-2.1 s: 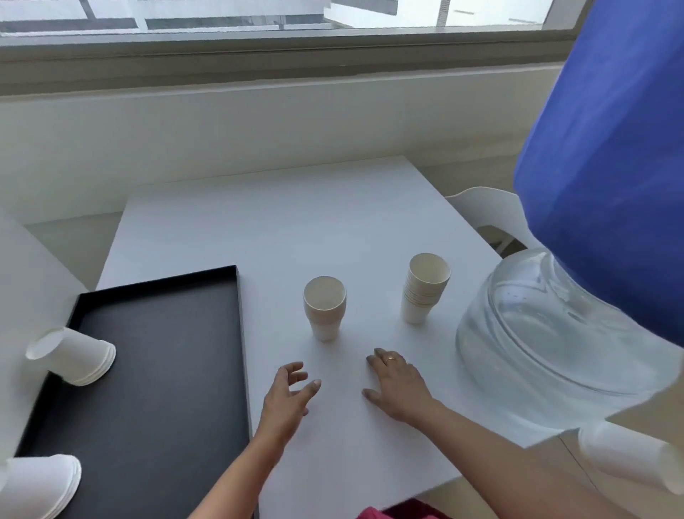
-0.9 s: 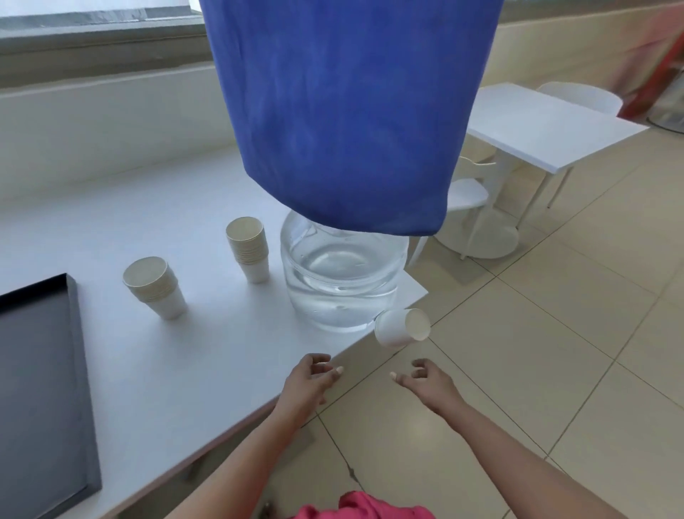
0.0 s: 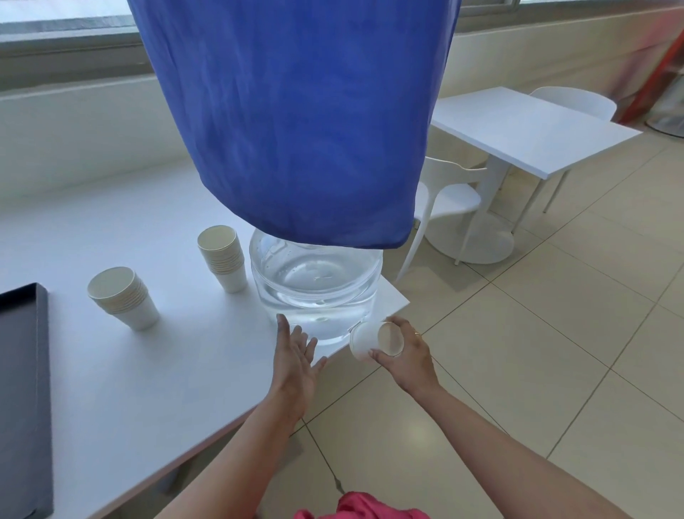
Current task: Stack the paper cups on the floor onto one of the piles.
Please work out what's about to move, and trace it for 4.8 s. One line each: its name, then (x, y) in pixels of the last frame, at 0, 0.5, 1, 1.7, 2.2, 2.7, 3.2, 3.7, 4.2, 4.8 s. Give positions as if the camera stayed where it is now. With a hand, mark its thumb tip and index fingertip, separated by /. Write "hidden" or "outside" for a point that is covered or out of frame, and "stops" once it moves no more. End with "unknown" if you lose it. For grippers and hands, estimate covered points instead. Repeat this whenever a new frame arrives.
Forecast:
short stack of white paper cups: (376, 339) (387, 339) (385, 343) (392, 346) (412, 365) (380, 394) (295, 391) (202, 350) (141, 295) (100, 259)
left hand: (283, 313)/(301, 323) (280, 313)/(299, 323) (336, 338)/(336, 344) (358, 338)/(368, 339) (383, 359)/(390, 362) (360, 386)/(364, 389) (275, 376)/(283, 389) (195, 345)/(203, 362) (137, 310)/(112, 280) (104, 314)/(67, 285)
right hand: (369, 351)/(386, 318) (389, 351)/(405, 316) (393, 355)/(409, 328) (397, 356)/(413, 330) (422, 372)/(434, 352) (387, 401)/(390, 385) (286, 401)/(299, 374) (182, 381)/(200, 347) (119, 322)/(149, 278) (76, 283)/(108, 237)

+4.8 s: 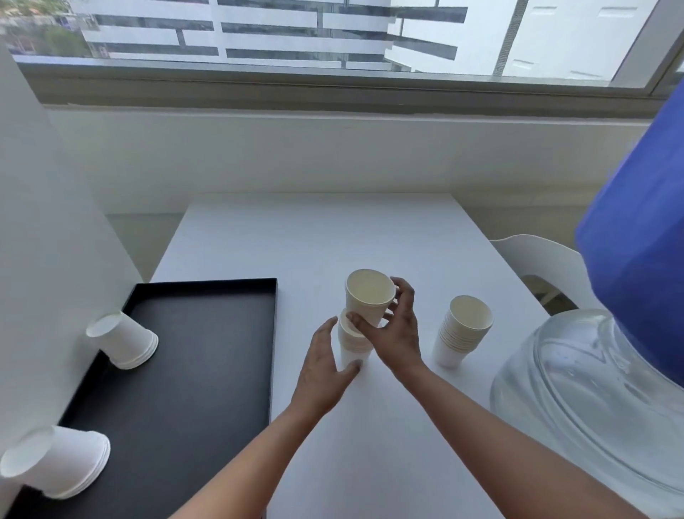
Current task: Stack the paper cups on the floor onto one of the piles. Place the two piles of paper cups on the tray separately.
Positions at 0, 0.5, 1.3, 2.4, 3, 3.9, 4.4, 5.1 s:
short stack of white paper cups: (369, 297) (362, 313) (360, 320) (303, 347) (282, 390) (148, 423) (140, 398) hidden
tall pile of white paper cups: (354, 340) (353, 340) (356, 341) (321, 343) (284, 363) (152, 378) (156, 356) (93, 356)
short stack of upside-down white paper cups: (58, 461) (58, 461) (58, 461) (58, 461) (58, 461) (59, 455) (89, 436) (126, 430)
left hand: (359, 357)/(333, 312) (363, 349)/(339, 303) (363, 364)/(343, 306) (287, 356)/(294, 341) (258, 402)/(262, 366) (88, 462)/(10, 470) (107, 433)/(55, 434) (129, 427)/(98, 412)
right hand: (348, 316)/(385, 280) (344, 327)/(377, 289) (338, 343)/(366, 297) (320, 355)/(330, 316) (284, 348)/(260, 378) (128, 392)/(131, 400) (120, 381)/(141, 367) (44, 425)/(101, 343)

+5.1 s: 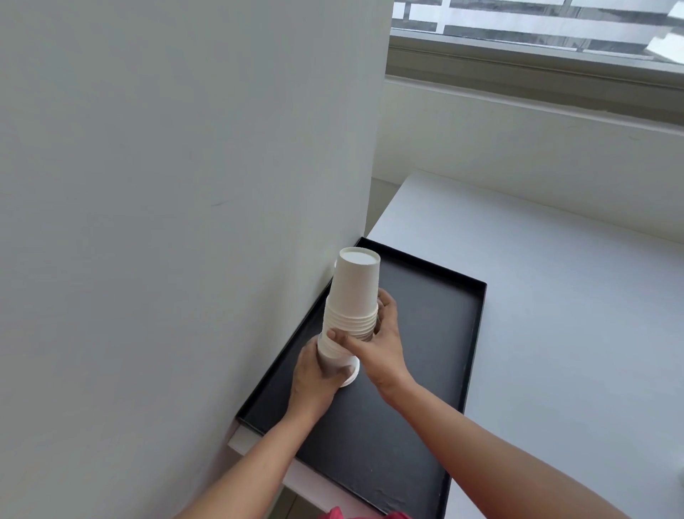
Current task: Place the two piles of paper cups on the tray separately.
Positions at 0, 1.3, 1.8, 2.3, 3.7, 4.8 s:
tall pile of white paper cups: (353, 295) (318, 331) (306, 331) (300, 335) stops
tall pile of white paper cups: outside outside outside outside outside (519, 387)
short stack of upside-down white paper cups: (339, 362) (324, 368) (313, 368) stops
left hand: (353, 365)/(331, 337) (330, 371)/(312, 337) (320, 367)/(297, 343) (320, 383)/(295, 368) (570, 435)/(565, 432) (588, 383)/(579, 381)
right hand: (326, 338)/(363, 288) (314, 370)/(332, 317) (310, 370)/(325, 321) (342, 386)/(355, 345) outside (563, 431)/(592, 389)

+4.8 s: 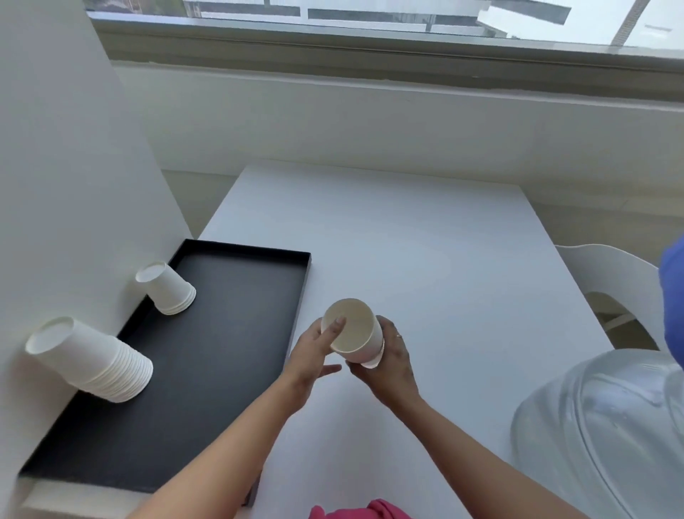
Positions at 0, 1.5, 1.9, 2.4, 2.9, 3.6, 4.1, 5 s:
tall pile of white paper cups: (355, 333) (213, 306) (227, 299) (235, 296) (252, 278) (245, 274) (218, 292) (225, 310)
short stack of upside-down white paper cups: (167, 288) (167, 288) (165, 283) (172, 279) (220, 297) (243, 329) (234, 341) (230, 343)
left hand: (341, 314)/(346, 314) (188, 335)/(193, 307) (177, 291)/(137, 275) (183, 273)/(144, 270) (225, 299)/(203, 280) (248, 334)/(233, 305) (244, 348)/(221, 305) (239, 345)/(219, 311)
right hand: (349, 359)/(369, 317) (243, 289)/(231, 301) (256, 286)/(244, 296) (260, 288)/(251, 297) (267, 270)/(266, 276) (233, 282)/(272, 271) (210, 325)/(244, 280) (215, 347)/(241, 300)

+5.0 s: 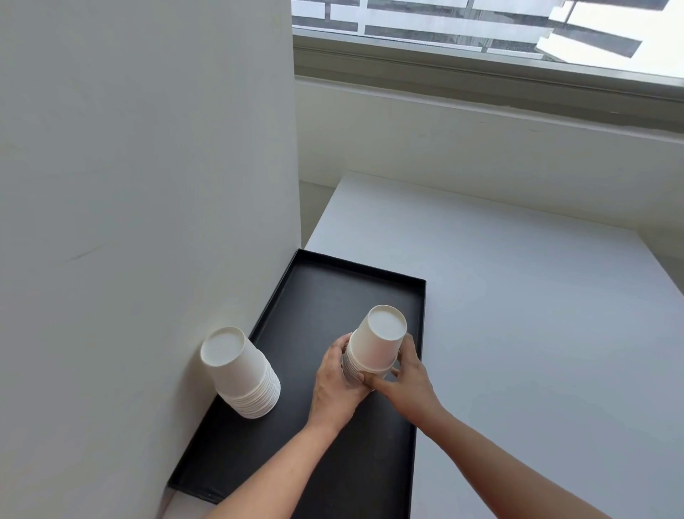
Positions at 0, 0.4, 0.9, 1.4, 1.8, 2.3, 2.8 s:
tall pile of white paper cups: (375, 341) (375, 341) (351, 316) (311, 299) (288, 289) (282, 287) (282, 289)
short stack of upside-down white paper cups: (360, 372) (360, 372) (342, 354) (310, 336) (295, 326) stops
left hand: (381, 381)/(355, 337) (382, 381)/(356, 337) (354, 354)/(330, 320) (324, 342)/(287, 324) (321, 339)/(282, 320) (320, 343)/(282, 324) (324, 352)/(293, 330)
right hand: (357, 379)/(383, 330) (357, 378)/(382, 328) (342, 340)/(361, 303) (304, 318)/(320, 283) (286, 306)/(300, 276) (280, 305)/(294, 277) (302, 323)/(318, 295)

